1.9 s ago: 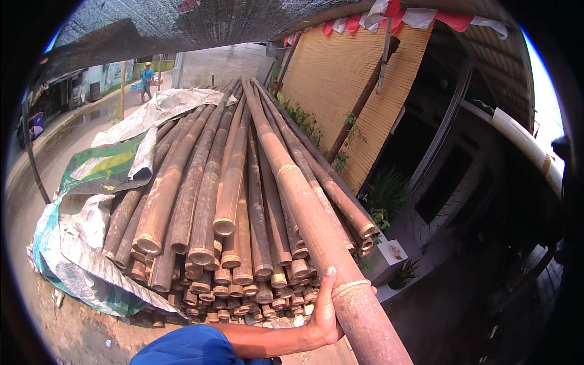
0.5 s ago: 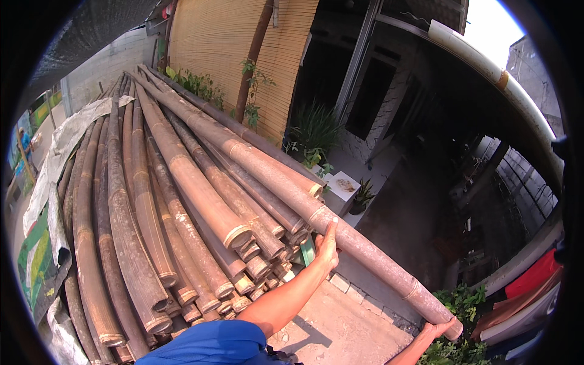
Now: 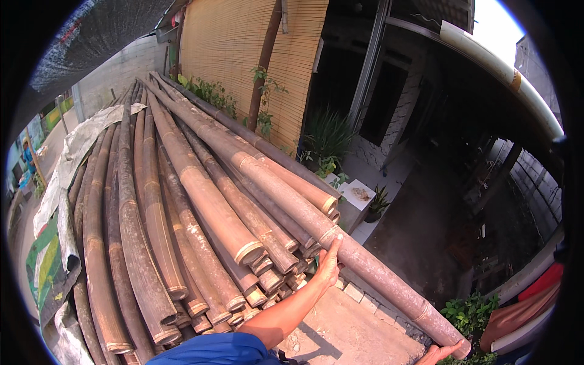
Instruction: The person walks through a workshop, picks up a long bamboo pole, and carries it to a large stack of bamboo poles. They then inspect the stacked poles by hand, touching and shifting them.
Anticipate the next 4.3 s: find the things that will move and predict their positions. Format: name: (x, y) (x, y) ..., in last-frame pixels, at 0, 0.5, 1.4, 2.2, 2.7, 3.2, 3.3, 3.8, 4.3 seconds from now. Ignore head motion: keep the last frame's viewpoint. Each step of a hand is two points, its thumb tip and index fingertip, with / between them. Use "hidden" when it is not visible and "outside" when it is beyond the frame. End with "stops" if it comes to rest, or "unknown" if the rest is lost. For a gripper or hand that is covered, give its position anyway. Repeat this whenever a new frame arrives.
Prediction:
long tan bamboo pole: (278, 190) (249, 174) (255, 180) (258, 198) (259, 191) (220, 180) (221, 173) (239, 156) (258, 148)
left hand: (339, 237)/(339, 240) (330, 233)/(331, 233) (322, 245)/(321, 244) (340, 294)/(347, 289) (325, 258)/(305, 249) (330, 269)/(292, 240) (309, 264)/(277, 240) (297, 245)/(271, 221) (280, 241)/(247, 240)
right hand: (465, 338)/(458, 334) (460, 346)/(453, 337) (458, 348)/(447, 336) (447, 350)/(432, 339) (411, 309)/(401, 299) (304, 242)/(301, 221) (299, 237)/(301, 216) (301, 240)/(300, 222) (309, 244)/(295, 226)

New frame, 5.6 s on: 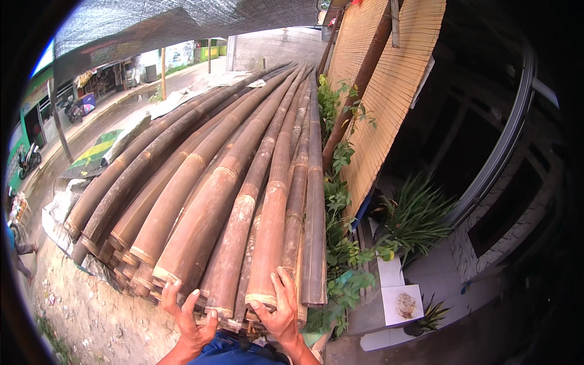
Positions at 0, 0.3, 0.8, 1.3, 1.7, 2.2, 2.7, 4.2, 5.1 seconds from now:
cracked bamboo pole with white patches: (245, 203) (244, 202) (245, 205) (247, 196) (193, 140) (197, 122) (189, 130) (158, 141) (160, 170)
gray-brown bamboo pole: hidden hidden hidden hidden (242, 211) (242, 211) (243, 205) (272, 203) (291, 222)
left hand: (211, 312)/(195, 294) (224, 320)/(204, 296) (235, 321)/(205, 286) (230, 306)/(209, 270) (98, 222)/(133, 207) (84, 202)/(109, 203) (88, 212)/(111, 198) (76, 207)/(121, 188) (96, 222)/(147, 222)
right hand: (251, 301)/(274, 277) (256, 302)/(280, 275) (283, 296)/(293, 271) (293, 291)/(299, 273) (286, 298)/(297, 280) (270, 319)/(281, 300) (202, 313)/(205, 299) (296, 318)/(246, 301) (270, 324)/(318, 304)

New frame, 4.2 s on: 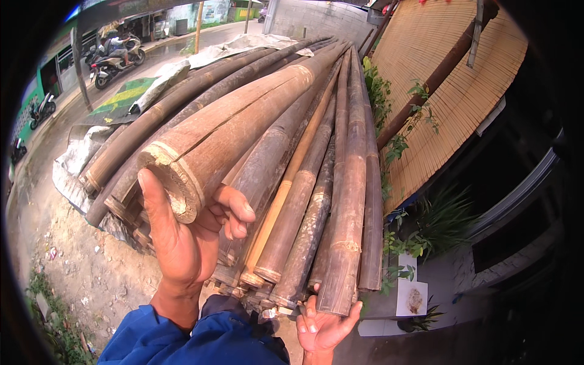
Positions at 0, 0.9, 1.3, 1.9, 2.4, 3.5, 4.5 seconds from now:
cracked bamboo pole with white patches: (269, 96) (276, 118) (284, 118) (290, 160) (273, 137) stops
gray-brown bamboo pole: (351, 187) (369, 210) (370, 210) (352, 226) stops
left hand: (134, 171)/(221, 150) (175, 198)/(253, 200) (199, 215)/(233, 171) (267, 274)/(260, 230) (295, 279)/(302, 243) (301, 323)/(294, 307) (298, 298)/(282, 301)
right hand: (366, 304)/(319, 285) (351, 311)/(393, 293) (353, 302)/(383, 290) (358, 318)/(369, 306) (304, 324)/(307, 322) (309, 299)/(314, 292) (304, 301)/(308, 294)

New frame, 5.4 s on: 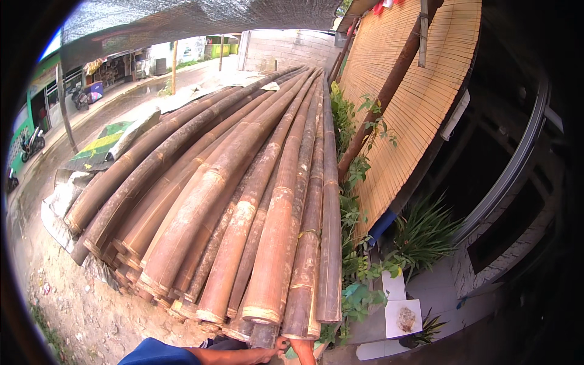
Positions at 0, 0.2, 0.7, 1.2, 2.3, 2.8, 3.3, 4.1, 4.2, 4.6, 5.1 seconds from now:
green, blue and white tarp: (87, 164) (87, 164) (87, 164) (87, 164) (87, 164) (87, 164) (51, 175) (40, 181) (43, 174) (47, 163) (58, 151)
left hand: (280, 341)/(279, 340) (284, 344)/(284, 344) (249, 350)/(251, 346) (209, 341)/(215, 335) (143, 352)/(153, 348) (78, 270)/(79, 272) (68, 238)/(71, 242) (21, 171)/(22, 162) (21, 160)/(23, 151) unknown
right hand: (287, 330)/(298, 322) (290, 328)/(301, 321) (301, 330)/(311, 325) (314, 339)/(326, 337) outside (160, 344)/(170, 340) (101, 307)/(110, 307) (87, 325)/(98, 329) (85, 334)/(96, 338) (83, 329)/(94, 334) (66, 263)/(76, 264)

